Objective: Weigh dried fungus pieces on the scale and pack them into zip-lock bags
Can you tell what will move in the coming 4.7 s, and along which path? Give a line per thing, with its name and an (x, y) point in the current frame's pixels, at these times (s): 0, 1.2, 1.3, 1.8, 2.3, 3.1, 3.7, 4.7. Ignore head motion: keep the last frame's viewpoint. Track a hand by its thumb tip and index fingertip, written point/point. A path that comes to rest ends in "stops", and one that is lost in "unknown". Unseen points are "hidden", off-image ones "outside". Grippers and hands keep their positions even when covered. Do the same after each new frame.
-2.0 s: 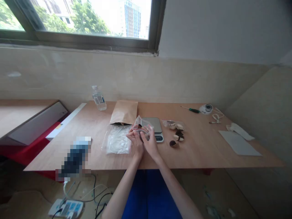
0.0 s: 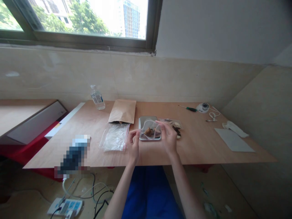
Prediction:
filled zip-lock bag: (149, 130) (146, 140) (144, 141) (143, 141) (142, 141) (143, 142) stops
right hand: (160, 126)/(154, 124) (152, 134)/(155, 125) (143, 135)/(142, 129) (141, 133)/(141, 137) (137, 133)/(138, 135) (139, 135)/(140, 134) (143, 134)/(144, 135) (143, 133)/(142, 136)

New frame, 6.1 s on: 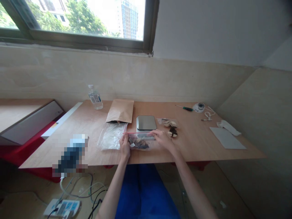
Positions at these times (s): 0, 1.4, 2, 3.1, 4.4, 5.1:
filled zip-lock bag: (141, 141) (166, 117) stops
handful of dried fungus pieces: (173, 131) (173, 131) (174, 132) (147, 119) stops
round dark fungus piece: (166, 140) (166, 140) (166, 140) (167, 139) (150, 125) (150, 125)
left hand: (127, 133)/(132, 138) (135, 138)/(140, 138) (127, 138)/(132, 138) (131, 133)/(135, 131) (122, 123)/(121, 122) (122, 126)/(122, 125)
right hand: (152, 134)/(147, 135) (165, 117)/(167, 112) (170, 134)/(170, 132) (166, 140)/(164, 136) (166, 136)/(164, 132) (167, 136)/(164, 132)

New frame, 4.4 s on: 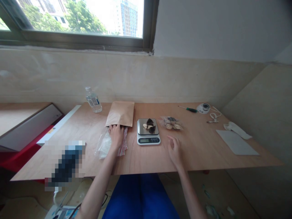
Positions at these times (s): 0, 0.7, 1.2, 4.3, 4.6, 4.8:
left hand: (122, 127)/(121, 126) (122, 131)/(122, 130) (130, 124)/(132, 122) (126, 124)/(127, 119) (126, 124)/(130, 119) (127, 124)/(130, 120)

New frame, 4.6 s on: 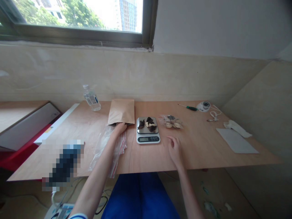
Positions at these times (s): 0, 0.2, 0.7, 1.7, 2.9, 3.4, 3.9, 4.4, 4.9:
orange-brown fungus piece: hidden hidden hidden (127, 126) (145, 130) stops
left hand: (126, 123)/(129, 118) (126, 123)/(129, 118) (126, 123)/(129, 117) (124, 130)/(128, 127) (143, 131)/(145, 129) (128, 126)/(129, 121) (116, 123)/(119, 121) (115, 116)/(117, 115) (117, 119)/(118, 118)
right hand: (170, 140)/(167, 137) (170, 140)/(167, 137) (170, 140)/(167, 137) (129, 122)/(126, 122) (152, 124)/(152, 121) (165, 130)/(162, 126) (145, 133)/(139, 130) (123, 128)/(120, 126) (124, 124)/(122, 121)

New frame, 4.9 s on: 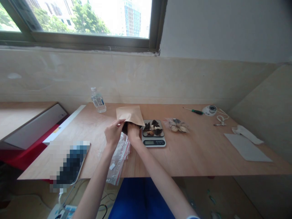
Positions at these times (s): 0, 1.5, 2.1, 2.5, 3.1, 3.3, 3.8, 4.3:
brown paper pouch: (130, 117) (136, 114) stops
large pale fungus piece: hidden hidden (153, 127) (158, 104) (148, 117) (147, 128) (155, 168) (157, 177)
tan and black fungus piece: hidden (171, 135) (173, 138) (177, 136) (171, 137) (167, 134) (162, 132) (163, 134)
left hand: (124, 122)/(125, 120) (160, 130)/(161, 125) (154, 128)/(155, 125) (155, 113)/(153, 105) (147, 125)/(142, 119) (144, 136)/(139, 131) (147, 179)/(144, 166) (149, 188)/(147, 175)
right hand: (129, 126)/(127, 123) (169, 138)/(172, 132) (170, 140)/(173, 135) (174, 139)/(179, 134) (168, 139)/(173, 135) (165, 138)/(169, 133) (161, 135)/(165, 130) (163, 137)/(167, 133)

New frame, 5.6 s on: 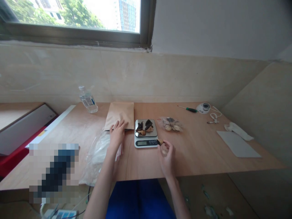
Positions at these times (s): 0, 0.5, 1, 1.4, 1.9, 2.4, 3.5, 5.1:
tan and black fungus piece: (160, 142) (168, 139) (162, 139) (153, 132) (152, 131) (152, 131) (156, 132) (165, 139)
left hand: (122, 130)/(128, 124) (118, 134)/(121, 128) (119, 153)/(121, 144) (116, 153)/(118, 146) (112, 167)/(113, 159) (116, 163)/(114, 166) (110, 132)/(106, 126) (113, 119)/(115, 117)
right hand: (160, 146)/(164, 142) (168, 142)/(171, 138) (162, 143)/(167, 138) (153, 134)/(156, 131) (166, 151)/(163, 148) (165, 158)/(162, 155) (155, 133)/(157, 128) unknown

